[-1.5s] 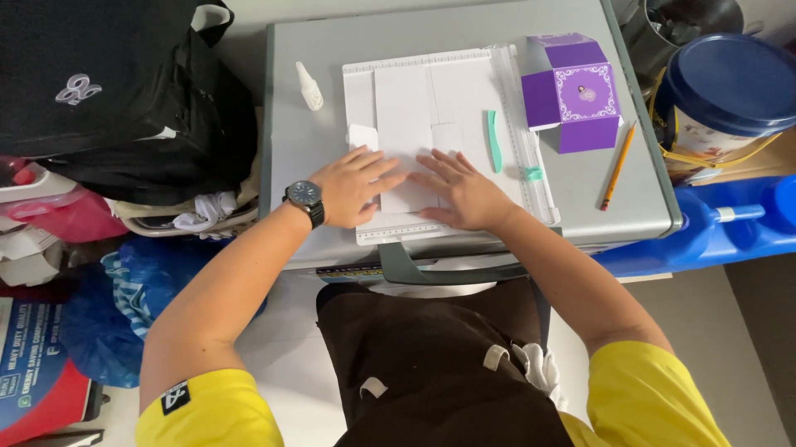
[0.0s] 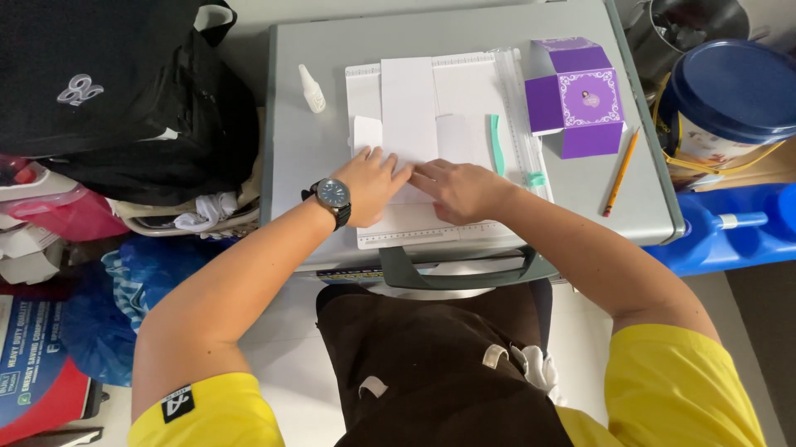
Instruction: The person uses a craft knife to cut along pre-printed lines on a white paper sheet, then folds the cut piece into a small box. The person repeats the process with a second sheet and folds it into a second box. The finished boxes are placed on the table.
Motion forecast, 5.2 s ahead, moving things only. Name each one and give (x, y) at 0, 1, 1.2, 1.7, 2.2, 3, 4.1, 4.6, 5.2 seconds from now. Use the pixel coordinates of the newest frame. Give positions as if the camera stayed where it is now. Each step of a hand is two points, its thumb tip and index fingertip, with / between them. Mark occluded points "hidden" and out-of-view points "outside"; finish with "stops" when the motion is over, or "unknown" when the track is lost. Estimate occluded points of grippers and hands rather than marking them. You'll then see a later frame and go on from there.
purple and white paper box template with lettering: (409, 140) (414, 141) (415, 141) (415, 140) (414, 137) (409, 134) (423, 190) (411, 194) (414, 167)
left hand: (377, 205)/(411, 165) (382, 199)/(421, 162) (381, 198)/(421, 160) (389, 187)/(406, 178) (402, 168)/(409, 145) (408, 208)/(392, 163) (326, 172)/(303, 116) (388, 207)/(393, 207) (397, 201)/(392, 192)
right hand: (435, 199)/(414, 182) (435, 207)/(421, 178) (433, 206)/(421, 176) (429, 192)/(421, 184) (432, 162)/(419, 149) (433, 217)/(429, 168) (512, 193)/(516, 187) (467, 78)/(444, 77) (427, 215)/(424, 201)

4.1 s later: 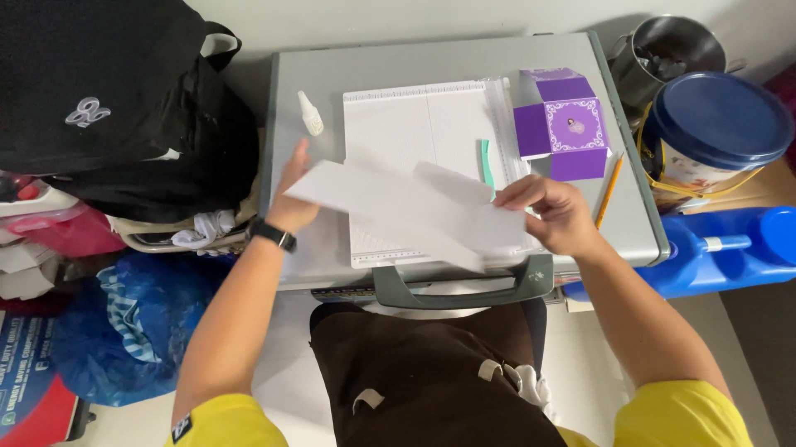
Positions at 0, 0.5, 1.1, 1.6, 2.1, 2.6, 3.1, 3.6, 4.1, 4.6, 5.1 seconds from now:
purple and white paper box template with lettering: (417, 209) (406, 213) (409, 186) (411, 175) (407, 170) (408, 171) (396, 178) (397, 170) (396, 167) (393, 168) (396, 178)
left hand: (323, 191)/(302, 137) (383, 225)/(389, 225) (393, 219)/(388, 211) (402, 201)/(401, 164) (429, 245)/(415, 198) (414, 221)/(391, 178) (387, 240)/(406, 228) (402, 194)/(374, 189) (430, 253)/(409, 213) (433, 247)/(415, 198) (413, 214)/(400, 227)
right hand: (502, 212)/(507, 206) (459, 103)/(437, 102) (421, 233)/(419, 219) (423, 193)/(434, 151) (429, 224)/(416, 210) (437, 214)/(435, 194) (435, 230)/(425, 225) (414, 201)/(429, 194) (422, 237)/(415, 216) (437, 233)/(424, 202) (441, 197)/(434, 172)

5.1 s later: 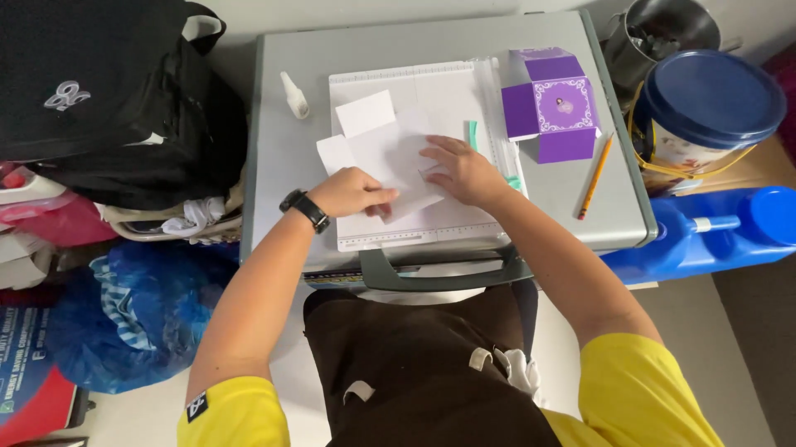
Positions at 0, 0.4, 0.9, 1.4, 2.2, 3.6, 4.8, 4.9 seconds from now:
purple and white paper box template with lettering: (383, 159) (380, 160) (375, 156) (374, 156) (369, 155) (398, 168) stops
left hand: (400, 196)/(387, 209) (421, 187)/(416, 158) (420, 171)/(422, 157) (421, 164)/(428, 132) (348, 205)/(348, 182) (354, 175)/(356, 153) (352, 163)/(346, 143) (351, 164)/(345, 145)
right hand: (429, 179)/(422, 153) (423, 177)/(427, 171) (423, 170)/(428, 157) (429, 165)/(436, 150) (371, 177)/(376, 168) (363, 179)/(371, 163) (355, 156)/(360, 137) (356, 155)/(359, 138)

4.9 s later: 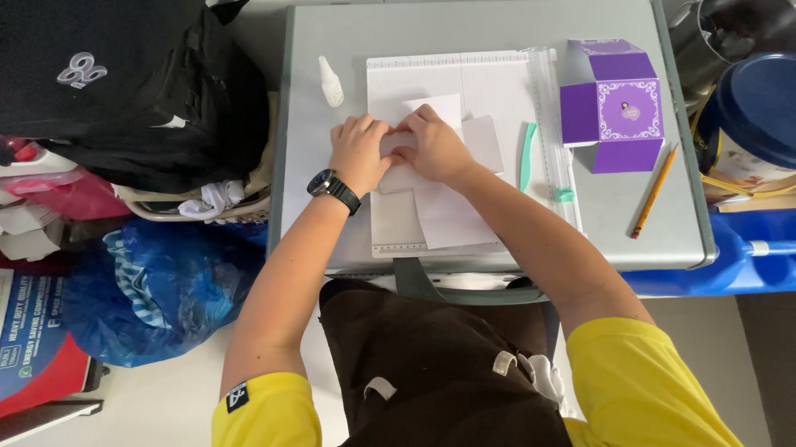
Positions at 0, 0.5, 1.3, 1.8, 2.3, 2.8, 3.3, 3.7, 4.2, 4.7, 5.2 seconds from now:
purple and white paper box template with lettering: (443, 168) (443, 170) (444, 172) (442, 179) (443, 176) (443, 177) (444, 168) (444, 172) (459, 184) (473, 203) (458, 203)
left hand: (390, 160)/(385, 138) (402, 159)/(395, 146) (472, 160)/(466, 126) (464, 153)/(464, 132) (476, 155)/(470, 143) (476, 154)/(472, 141) (422, 121)/(377, 67) (392, 166)/(375, 153) (432, 228)/(360, 145) (455, 249)/(429, 173) (334, 221)/(361, 142)
right hand: (398, 150)/(402, 132) (411, 150)/(405, 135) (474, 139)/(480, 116) (481, 141)/(484, 125) (484, 140)/(486, 137) (497, 146)/(486, 134) (525, 140)/(514, 113) (500, 237)/(486, 197) (520, 186)/(509, 169) (526, 254)/(511, 249) (548, 241)/(520, 249)

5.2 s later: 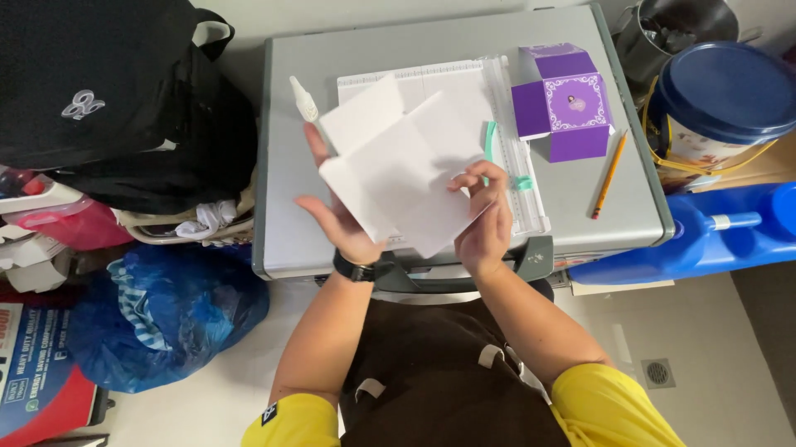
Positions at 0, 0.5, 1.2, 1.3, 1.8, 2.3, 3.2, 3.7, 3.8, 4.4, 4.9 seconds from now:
purple and white paper box template with lettering: (404, 171) (421, 178) (436, 210) (439, 217) (453, 220) (439, 233) (443, 241) (435, 239) (433, 240) (382, 153) (388, 145)
left hand: (298, 199)/(320, 129) (413, 202)/(390, 136) (431, 275)/(400, 202) (438, 283)/(398, 218) (422, 295)/(383, 188) (407, 293)/(377, 183) (396, 309)/(384, 195) (395, 294)/(381, 187) (388, 287)/(376, 186) (395, 189)/(336, 152) (406, 202)/(350, 167)
right hand: (495, 204)/(475, 218) (462, 159)/(468, 153) (462, 174)/(441, 149) (456, 185)/(440, 154) (520, 262)/(473, 164) (472, 276)/(444, 201) (480, 292)/(436, 208) (467, 290)/(432, 202) (465, 292)/(430, 203) (558, 183)/(576, 137) (550, 145)/(623, 92)

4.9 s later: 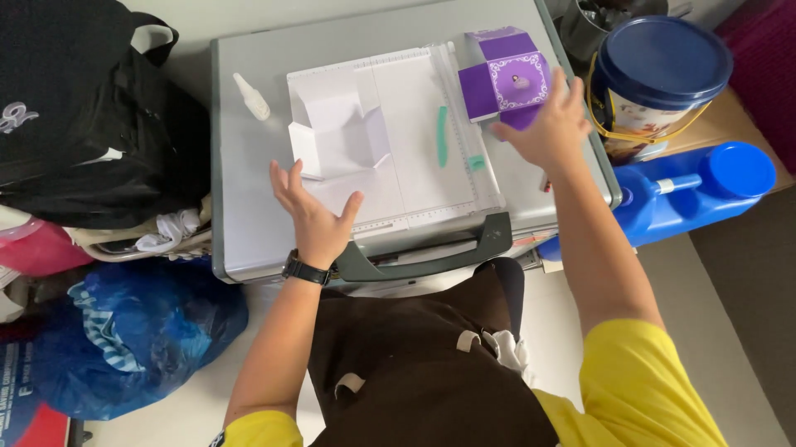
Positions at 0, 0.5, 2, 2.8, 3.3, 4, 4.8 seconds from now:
purple paper box template with ornate frame: (512, 82) (541, 20) (404, 92) stops
teal plastic scoring tool: (442, 137) (442, 137) (424, 174) (349, 231) (352, 230) (347, 237) (360, 231)
left hand: (361, 194)/(301, 163) (316, 216)/(275, 195) (325, 222)/(319, 212) (342, 234)/(342, 231) (342, 231)/(344, 235) (341, 234)/(342, 229) (333, 245)/(333, 225)
right hand: (498, 128)/(560, 72) (533, 61)/(557, 40) (446, 164)/(437, 163) (368, 225)/(358, 224) (367, 223)/(353, 202) (366, 231)/(357, 233) (435, 244)/(430, 233)

